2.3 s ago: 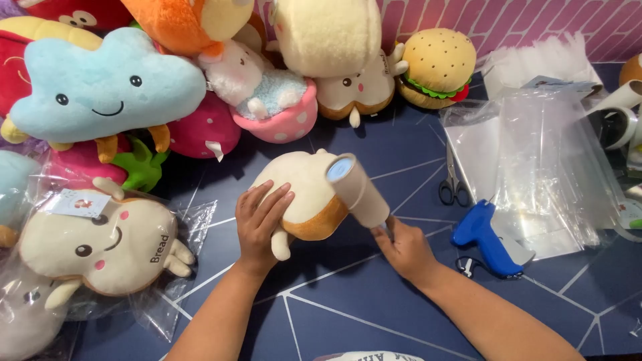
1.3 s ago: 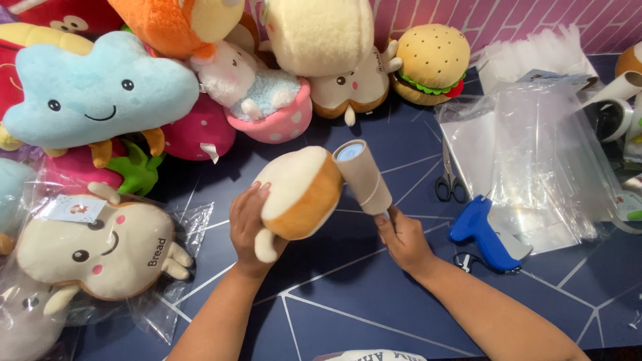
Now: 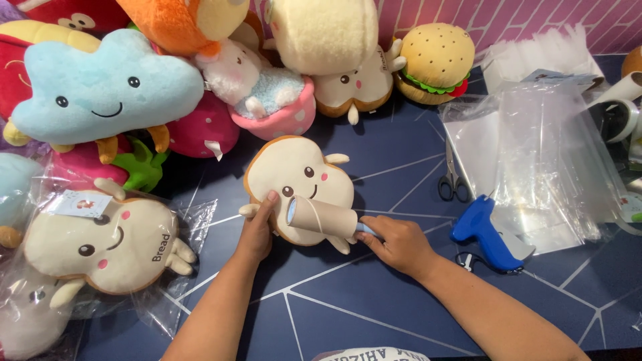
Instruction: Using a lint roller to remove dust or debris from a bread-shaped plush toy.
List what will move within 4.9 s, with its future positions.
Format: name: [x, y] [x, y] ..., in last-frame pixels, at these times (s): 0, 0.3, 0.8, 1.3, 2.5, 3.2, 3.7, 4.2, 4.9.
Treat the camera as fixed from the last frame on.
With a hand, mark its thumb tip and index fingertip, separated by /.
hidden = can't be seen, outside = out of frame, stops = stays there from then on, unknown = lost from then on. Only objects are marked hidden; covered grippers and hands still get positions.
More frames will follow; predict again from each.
bread-shaped plush toy: [299, 190] [298, 189] [297, 189] [297, 189] [312, 201] [324, 203] stops
lint roller with blue handle: [328, 220] [323, 231] [325, 230] [324, 233] [355, 185] [327, 226] [326, 222] [326, 225] [353, 186]
left hand: [276, 189]/[266, 176] [274, 190]/[268, 176] [274, 191]/[268, 176] [273, 191]/[266, 176] [305, 213]/[285, 181] [313, 231]/[291, 189] [315, 227]/[300, 194] [328, 228]/[314, 194] [322, 222]/[307, 187]
right hand: [358, 232]/[360, 220] [357, 237]/[360, 231] [357, 236]/[363, 234] [356, 238]/[367, 238] [374, 209]/[374, 214] [357, 241]/[365, 233] [357, 243]/[369, 235] [357, 246]/[369, 240] [373, 219]/[380, 219]

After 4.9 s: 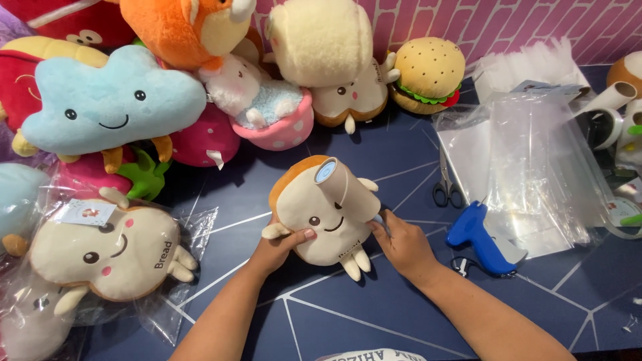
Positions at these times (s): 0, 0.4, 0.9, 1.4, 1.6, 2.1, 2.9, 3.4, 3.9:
bread-shaped plush toy: [322, 211] [318, 208] [315, 207] [314, 206] [313, 205] [311, 202] [302, 198] [300, 201] [305, 205]
lint roller with blue handle: [350, 194] [350, 192] [346, 197] [344, 201] [337, 215] [328, 230] [332, 229] [344, 204] [336, 217]
left hand: [321, 229]/[306, 194] [317, 223]/[301, 192] [313, 220]/[297, 194] [313, 217]/[297, 193] [311, 218]/[297, 194] [300, 209]/[288, 194] [289, 207]/[281, 192] [290, 209]/[279, 191] [296, 215]/[281, 191]
right hand: [370, 225]/[377, 225] [372, 224]/[379, 224] [371, 224]/[377, 226] [369, 226]/[376, 229] [361, 235]/[370, 233] [357, 240]/[368, 242] [360, 238]/[378, 242] [367, 225]/[382, 235] [363, 234]/[374, 234]

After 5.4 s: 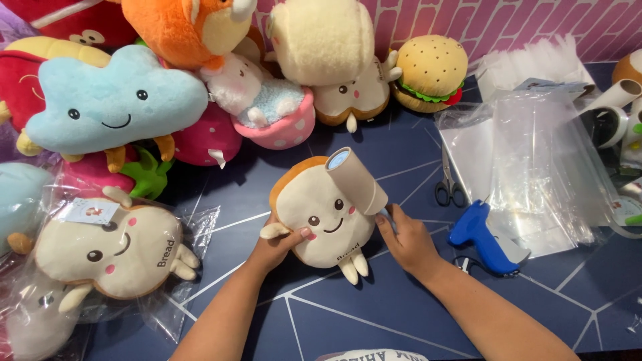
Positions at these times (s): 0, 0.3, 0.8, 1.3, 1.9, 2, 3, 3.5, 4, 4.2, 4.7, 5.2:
bread-shaped plush toy: [322, 212] [321, 209] [317, 203] [318, 202] [318, 201] [319, 202] [316, 201] [316, 200] [309, 197] [299, 194] [291, 192] [281, 194]
lint roller with blue handle: [360, 186] [350, 188] [334, 209] [328, 216] [326, 219] [339, 198] [341, 194] [323, 209] [315, 223] [332, 198] [323, 219] [326, 214]
left hand: [320, 226]/[306, 193] [316, 226]/[301, 192] [318, 226]/[299, 197] [322, 225]/[296, 194] [318, 229]/[295, 199] [322, 229]/[299, 198] [323, 224]/[301, 197] [312, 220]/[291, 191] [287, 204]/[274, 184] [272, 198]/[266, 185] [264, 193]/[264, 184] [248, 190]/[265, 186]
right hand: [378, 218]/[381, 217] [378, 223]/[377, 209] [368, 235]/[366, 217] [364, 240]/[363, 219] [363, 240]/[360, 218] [370, 232]/[370, 211] [372, 230]/[370, 215] [356, 240]/[355, 222] [352, 244]/[353, 226] [361, 232]/[364, 216] [354, 242]/[354, 228] [357, 238]/[360, 228]

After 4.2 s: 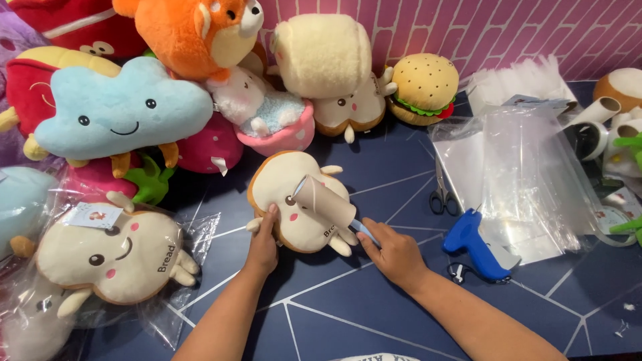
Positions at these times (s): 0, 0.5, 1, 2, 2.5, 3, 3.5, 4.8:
bread-shaped plush toy: [299, 202] [291, 199] [281, 201] [278, 201] [280, 203] [310, 222] [308, 219] [307, 209]
lint roller with blue handle: [331, 206] [323, 226] [325, 221] [320, 225] [328, 214] [341, 203] [341, 202] [350, 203]
left hand: [273, 204]/[267, 192] [265, 199]/[265, 191] [250, 197]/[266, 194] [245, 190]/[269, 188] [254, 190]/[267, 187] [294, 219]/[292, 216] [301, 224]/[294, 215] [315, 232]/[282, 202]
right hand: [359, 238]/[362, 223] [352, 248]/[353, 234] [356, 245]/[358, 235] [353, 249]/[357, 241] [359, 242]/[362, 238] [366, 232]/[370, 235] [369, 233]/[372, 231] [376, 232]/[381, 221]

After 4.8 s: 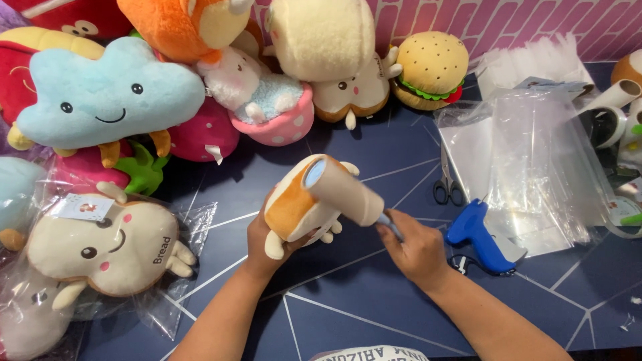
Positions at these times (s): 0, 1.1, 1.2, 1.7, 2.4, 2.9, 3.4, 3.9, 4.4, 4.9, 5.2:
bread-shaped plush toy: [304, 201] [302, 191] [299, 190] [298, 190] [300, 191] [309, 204] [304, 194] [301, 198] [305, 200] [303, 200] [295, 191]
lint roller with blue handle: [349, 195] [333, 221] [324, 232] [305, 253] [305, 251] [360, 171] [324, 231] [349, 182] [343, 186] [335, 196] [307, 238]
left hand: [312, 225]/[277, 193] [310, 224]/[275, 188] [302, 217]/[272, 187] [275, 211]/[268, 187] [284, 212]/[275, 190] [307, 229]/[285, 196] [303, 227]/[276, 189] [279, 204]/[269, 186] [275, 195]/[276, 186] [266, 187]/[279, 185] [258, 187]/[273, 188]
right hand: [375, 226]/[381, 214] [364, 244]/[369, 227] [361, 249]/[364, 233] [348, 261]/[353, 245] [349, 262]/[351, 245] [382, 208]/[380, 220] [361, 249]/[362, 234] [372, 221]/[369, 218] [369, 223]/[372, 214] [366, 226]/[369, 222] [345, 249]/[352, 242]

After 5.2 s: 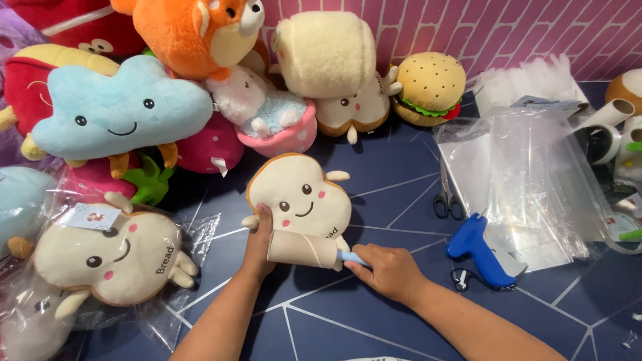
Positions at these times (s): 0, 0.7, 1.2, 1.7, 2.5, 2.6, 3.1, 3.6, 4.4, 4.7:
bread-shaped plush toy: [299, 204] [291, 204] [286, 201] [293, 204] [325, 208] [329, 213] [333, 215] [323, 209] [310, 207] [301, 199]
lint roller with blue handle: [310, 251] [330, 219] [325, 226] [330, 216] [328, 224] [333, 218] [346, 200] [340, 224] [357, 203] [327, 252]
left hand: [263, 199]/[277, 200] [247, 196]/[276, 201] [242, 196]/[270, 200] [254, 193]/[274, 196] [301, 214]/[294, 197] [304, 210]/[296, 195] [300, 205]/[300, 196] [282, 202]/[291, 197] [271, 196]/[290, 200] [259, 195]/[290, 201]
right hand: [348, 262]/[355, 255] [361, 245]/[367, 234] [357, 245]/[365, 239] [359, 243]/[365, 238] [359, 245]/[367, 236] [363, 245]/[372, 236] [372, 231]/[384, 240] [373, 241]/[386, 242] [379, 228]/[392, 234] [360, 255]/[379, 258]

